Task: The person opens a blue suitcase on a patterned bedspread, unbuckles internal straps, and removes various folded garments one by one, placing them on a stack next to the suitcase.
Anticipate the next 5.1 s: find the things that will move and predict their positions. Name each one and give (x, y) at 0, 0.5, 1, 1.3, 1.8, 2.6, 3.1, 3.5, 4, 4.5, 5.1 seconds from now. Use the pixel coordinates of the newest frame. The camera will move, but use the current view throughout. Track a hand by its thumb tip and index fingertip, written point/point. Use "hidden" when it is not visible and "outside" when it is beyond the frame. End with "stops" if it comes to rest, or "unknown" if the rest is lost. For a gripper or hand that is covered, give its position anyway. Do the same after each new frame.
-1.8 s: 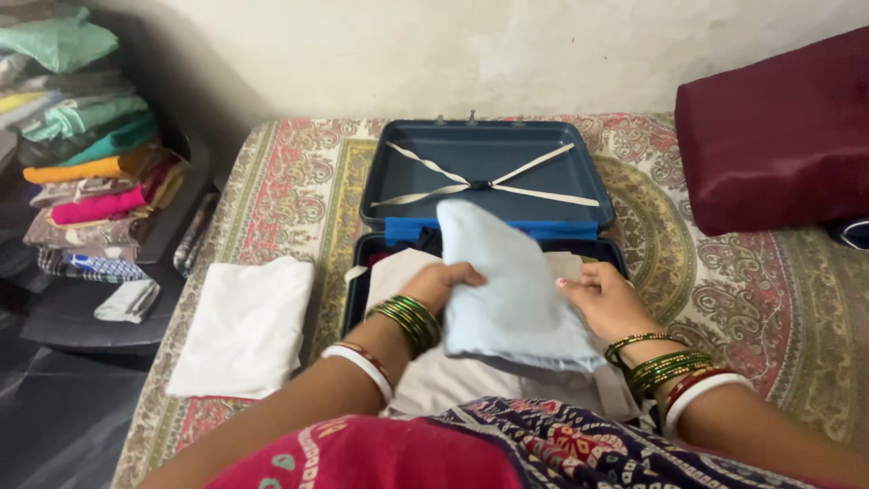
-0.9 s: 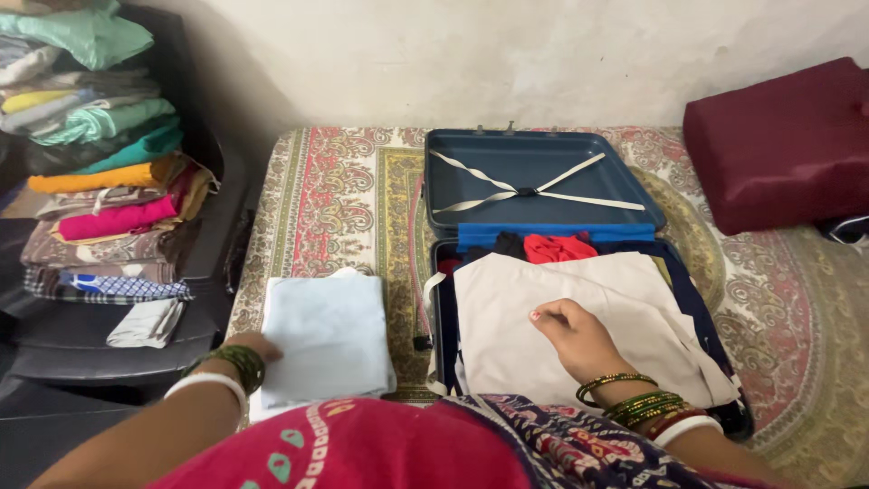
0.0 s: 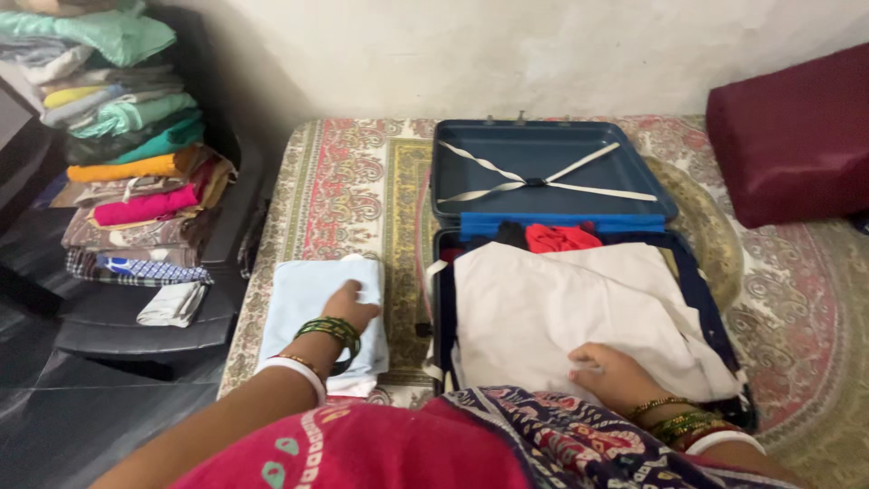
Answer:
beige garment: (577, 319) (566, 322) (650, 293) (652, 299) (658, 313) (533, 241) (351, 259) (322, 322) stops
red shirt: (561, 239) (561, 239) (561, 239) (561, 239) (561, 239) (561, 239) (561, 239) (561, 239) (561, 239) (561, 239) (589, 294)
left hand: (381, 309)/(361, 286) (468, 335)/(439, 329) (638, 311)/(606, 276) (693, 357)/(690, 333) (611, 327)/(566, 294) (473, 237)/(444, 212) (306, 257)/(300, 234) (277, 349)/(265, 331) (257, 351)/(233, 330) (386, 334)/(364, 303) (548, 322)/(533, 322)
right hand: (571, 381)/(573, 366) (615, 392)/(609, 358) (628, 271)/(598, 285) (669, 289)/(664, 273) (667, 306)/(681, 282) (650, 277)/(669, 266) (551, 305)/(560, 300) (519, 327)/(527, 323) (519, 355)/(534, 336) (544, 378)/(563, 335) (571, 355)/(555, 327)

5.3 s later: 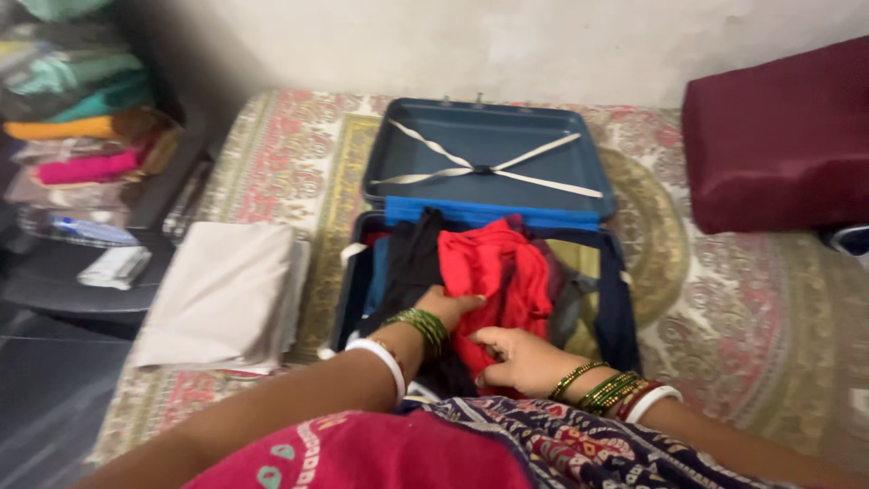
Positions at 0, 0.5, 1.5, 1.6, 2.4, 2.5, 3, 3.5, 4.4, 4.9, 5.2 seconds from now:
red shirt: (494, 283) (442, 244) (356, 209) (391, 217) (481, 298) (481, 297) (483, 285) (484, 236) (403, 303) (390, 309) (394, 311)
left hand: (482, 299)/(461, 298) (389, 177)/(398, 181) (127, 130)/(141, 139) (184, 128)/(198, 137) (318, 326)/(285, 305) (312, 331)/(255, 292) (282, 329)/(298, 313) (244, 254)/(217, 230) (327, 254)/(373, 278) (305, 299)/(310, 257) (311, 356)/(290, 322)
right hand: (480, 380)/(469, 344) (493, 374)/(480, 353) (599, 253)/(607, 241) (644, 240)/(641, 220) (717, 345)/(713, 340) (701, 353)/(696, 348) (679, 296)/(673, 291) (710, 236)/(711, 223) (408, 338)/(371, 269) (493, 362)/(498, 339) (478, 355)/(497, 334)

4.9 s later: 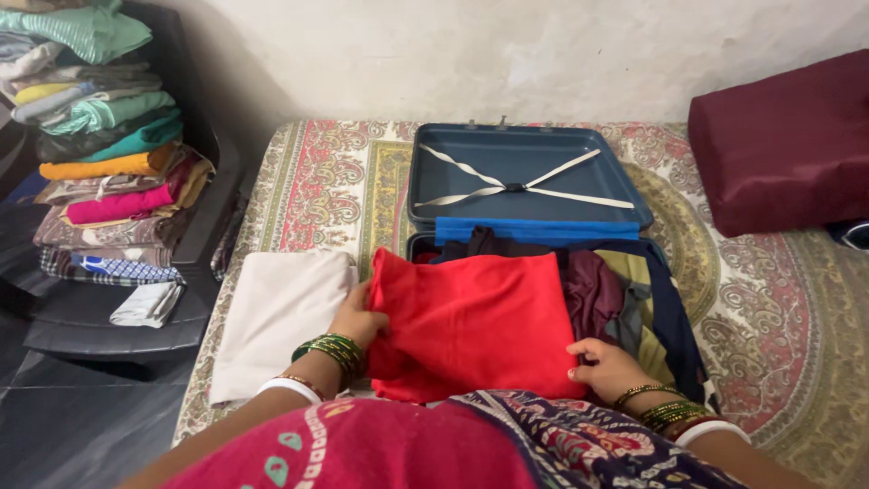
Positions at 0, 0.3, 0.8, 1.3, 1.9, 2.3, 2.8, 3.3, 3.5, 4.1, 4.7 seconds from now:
red shirt: (471, 326) (476, 328) (480, 324) (461, 306) (569, 252) (556, 298) (510, 315) (512, 324) (508, 325) (489, 323) (403, 266)
left hand: (389, 321)/(384, 279) (392, 378)/(362, 345) (430, 353)/(425, 313) (539, 310)/(531, 299) (628, 298)/(633, 266) (635, 344)/(619, 327) (476, 386)/(460, 383) (486, 326)/(459, 322) (473, 334)/(469, 316) (468, 331)/(434, 324) (359, 250)/(384, 253)
right hand: (573, 374)/(572, 351) (563, 368)/(577, 346) (547, 363)/(566, 357) (552, 262)/(540, 269) (640, 207)/(641, 161) (655, 261)/(660, 226) (531, 282)/(521, 263) (545, 343)/(552, 312) (544, 360)/(557, 326) (520, 322)/(507, 314) (438, 261)/(418, 227)

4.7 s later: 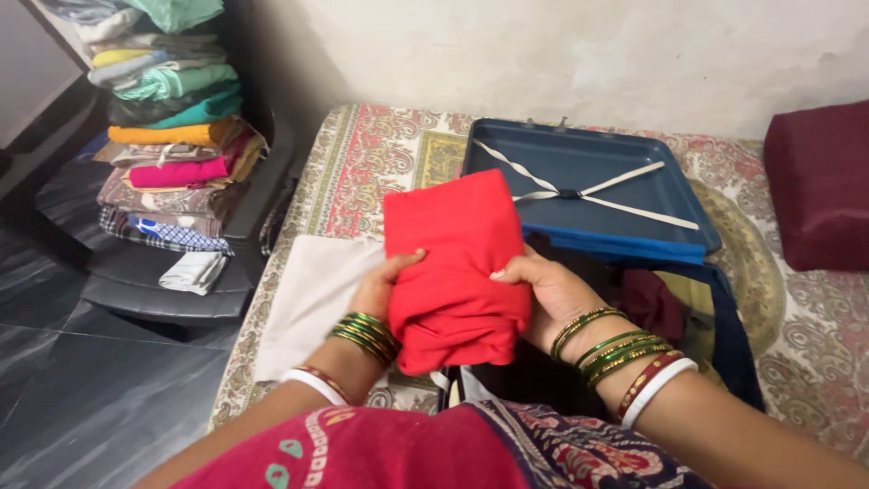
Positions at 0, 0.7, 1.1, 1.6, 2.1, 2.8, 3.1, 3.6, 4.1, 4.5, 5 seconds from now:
red shirt: (455, 272) (331, 308) stops
black garment: (557, 340) (557, 340) (557, 340) (557, 340) (589, 334) (652, 312) (661, 302) (648, 349) (591, 349) (571, 352) (559, 348)
left hand: (415, 251)/(437, 256) (304, 309)/(277, 290) (339, 314)/(325, 275) (379, 387)/(397, 361) (499, 369)/(476, 332) (544, 354)/(558, 324) (595, 290)/(587, 288) (489, 255)/(534, 260) (477, 307)/(488, 330) (496, 363)/(468, 339) (495, 361)/(479, 343)
right hand: (501, 276)/(480, 237) (500, 312)/(497, 318) (515, 334)/(510, 338) (570, 366)/(581, 373) (564, 394)/(564, 388) (609, 376)/(610, 317) (607, 332)/(599, 309) (645, 404)/(610, 386) (695, 367)/(646, 368) (633, 381)/(655, 354) (610, 373)/(622, 352)

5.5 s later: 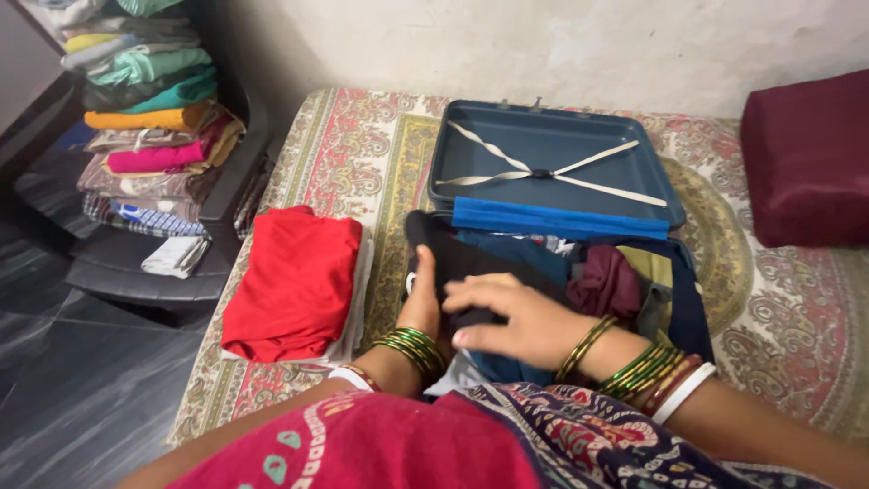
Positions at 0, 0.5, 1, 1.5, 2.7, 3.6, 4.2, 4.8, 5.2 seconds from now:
black garment: (464, 278) (425, 241) (269, 292) (197, 393) (224, 394) stops
teal blue garment: (523, 272) (523, 272) (523, 272) (523, 272) (523, 272) (619, 291) (559, 314) (461, 293) (424, 305)
left hand: (428, 257)/(471, 275) (382, 256)/(407, 257) (209, 277)/(242, 276) (183, 410)/(196, 396) (404, 361)/(398, 359) (550, 318)/(545, 295) (503, 276)/(499, 288) (428, 290)/(428, 285) (422, 358)/(423, 302)
right hand: (467, 332)/(455, 300) (502, 224)/(505, 212) (383, 240)/(380, 248) (365, 268)/(356, 273) (559, 345)/(554, 351) (599, 336)/(588, 307) (555, 358)/(539, 338) (512, 365)/(496, 344) (472, 315)/(449, 318)

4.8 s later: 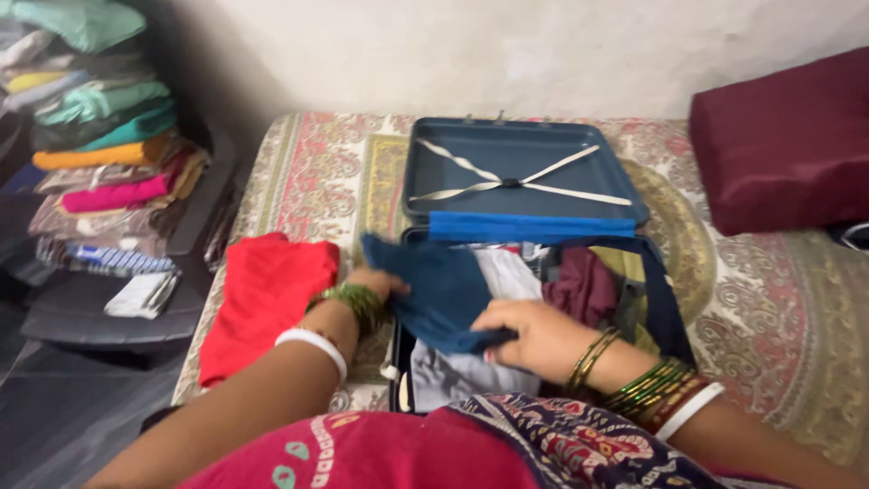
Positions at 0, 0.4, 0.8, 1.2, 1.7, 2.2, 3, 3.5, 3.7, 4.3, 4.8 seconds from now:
teal blue garment: (437, 292) (414, 309) (405, 314) (438, 302) (431, 304) (445, 321) (365, 230) (274, 283) (277, 273) (268, 289) (268, 289)
left hand: (405, 293)/(404, 288) (405, 361)/(401, 305) (380, 333)/(370, 331) (414, 319)/(426, 300) (390, 318)/(396, 275) (396, 317)/(381, 328) (346, 211)/(315, 190) (281, 329)/(237, 351) (273, 318)/(202, 334) (438, 354)/(411, 328) (460, 360)/(421, 354)
right hand: (494, 357)/(477, 338) (450, 312)/(428, 319) (430, 294)/(417, 283) (478, 311)/(487, 282) (479, 318)/(481, 313) (503, 350)/(508, 349) (485, 310)/(481, 310) (489, 325)/(487, 325) (497, 326)/(495, 324) (582, 334)/(576, 335) (583, 326)/(575, 326)

